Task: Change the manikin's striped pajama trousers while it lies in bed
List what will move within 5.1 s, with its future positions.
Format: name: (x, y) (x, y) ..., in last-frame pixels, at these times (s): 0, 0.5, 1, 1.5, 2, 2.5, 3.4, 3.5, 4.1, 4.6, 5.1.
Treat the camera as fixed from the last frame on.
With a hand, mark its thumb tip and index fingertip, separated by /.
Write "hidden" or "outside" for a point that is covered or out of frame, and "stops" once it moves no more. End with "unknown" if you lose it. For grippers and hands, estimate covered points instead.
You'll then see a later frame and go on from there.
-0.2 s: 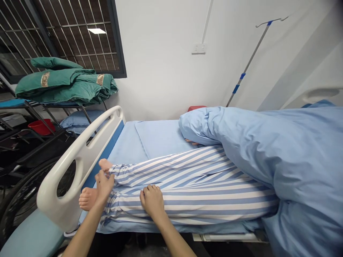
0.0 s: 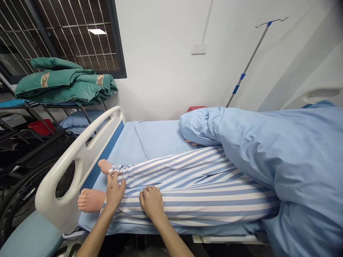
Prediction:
manikin leg in striped pajamas: (166, 166) (166, 166) (166, 166) (166, 166) (166, 166) (166, 166) (166, 165) (165, 164) (168, 151) (188, 138) (195, 135)
blue and white striped pajama trousers: (193, 186) (191, 187) (191, 187) (191, 187) (191, 193) (191, 194) (187, 189) (186, 187) (201, 179) (220, 174) (215, 174)
left hand: (122, 179)/(123, 174) (134, 191)/(136, 191) (130, 192)/(130, 193) (129, 193)/(130, 190) (113, 207)/(104, 212) (103, 210)/(96, 214) (139, 172)/(140, 162) (135, 174)/(137, 164) (132, 156)/(134, 149) (150, 162)/(148, 154) (166, 162)/(161, 158)
right hand: (143, 192)/(143, 194) (143, 193)/(143, 194) (143, 193)/(144, 193) (143, 193)/(144, 193) (143, 193)/(144, 193) (143, 193)/(144, 192) (143, 193)/(144, 192) (142, 192)/(144, 191) (163, 170)/(162, 172) (188, 150)/(188, 148) (197, 149)/(196, 141)

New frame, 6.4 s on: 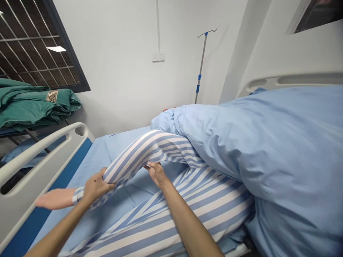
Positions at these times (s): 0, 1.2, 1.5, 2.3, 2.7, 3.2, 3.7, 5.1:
manikin leg in striped pajamas: (144, 148) (135, 161) (134, 164) (151, 140) (152, 141) (140, 151) (136, 165) (134, 168)
blue and white striped pajama trousers: (180, 193) (178, 191) (177, 191) (181, 183) (181, 182) (178, 187) (176, 189) (170, 194)
left hand: (113, 180)/(110, 171) (89, 177)/(90, 168) (89, 177)/(91, 166) (134, 176)/(127, 173) (135, 176)/(128, 172) (106, 175)/(102, 167) (95, 182)/(95, 172) (95, 177)/(93, 171)
right hand: (148, 163)/(148, 161) (146, 167)/(142, 166) (145, 166)/(140, 166) (162, 155)/(159, 151) (161, 155)/(159, 150) (154, 159)/(154, 160) (146, 169)/(146, 168) (141, 189)/(142, 180)

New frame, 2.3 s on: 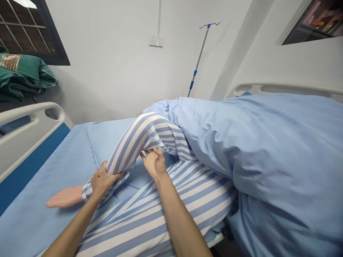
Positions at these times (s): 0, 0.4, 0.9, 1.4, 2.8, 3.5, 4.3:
manikin leg in striped pajamas: (143, 131) (144, 132) (128, 142) (121, 158) (119, 161) (123, 168) (109, 178)
blue and white striped pajama trousers: (170, 178) (171, 177) (168, 183) (165, 184) (159, 190) (160, 190) (145, 196)
left hand: (120, 170)/(112, 166) (121, 170)/(113, 165) (84, 169)/(80, 159) (69, 177)/(70, 165) (70, 171)/(68, 164) (76, 189)/(79, 175) outside/(88, 236)
right hand: (155, 149)/(152, 144) (155, 149)/(152, 143) (146, 153)/(145, 154) (135, 163)/(135, 161) (127, 184)/(128, 174) (128, 189)/(128, 191) (131, 186)/(130, 182)

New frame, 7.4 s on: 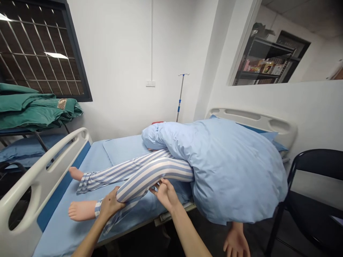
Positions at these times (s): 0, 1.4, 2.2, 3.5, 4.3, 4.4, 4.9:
manikin leg in striped pajamas: (150, 174) (141, 187) (151, 175) (142, 186) (152, 172) (153, 172) (144, 178)
left hand: (122, 202)/(122, 190) (89, 204)/(100, 187) (123, 204)/(123, 190) (91, 202)/(102, 184) (130, 199)/(128, 188) (130, 199)/(128, 189) (104, 196)/(109, 182)
right hand: (162, 179)/(161, 178) (150, 196)/(150, 197) (163, 182)/(163, 181) (150, 196)/(151, 196) (162, 178)/(164, 178) (162, 178)/(163, 178) (156, 186)/(156, 186)

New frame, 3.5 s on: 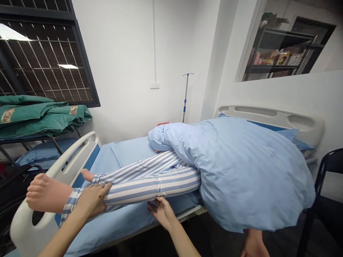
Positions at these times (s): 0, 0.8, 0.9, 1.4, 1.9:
manikin leg in striped pajamas: (149, 188) (159, 174) (160, 174) (151, 180) (142, 191)
left hand: (101, 203)/(111, 186) (139, 201)/(136, 190) (138, 201)/(136, 191) (114, 197)/(118, 184) (98, 203)/(106, 191)
right hand: (158, 199)/(158, 199) (169, 180)/(171, 180) (169, 181)/(170, 181) (163, 188)/(163, 188) (153, 199)/(152, 200)

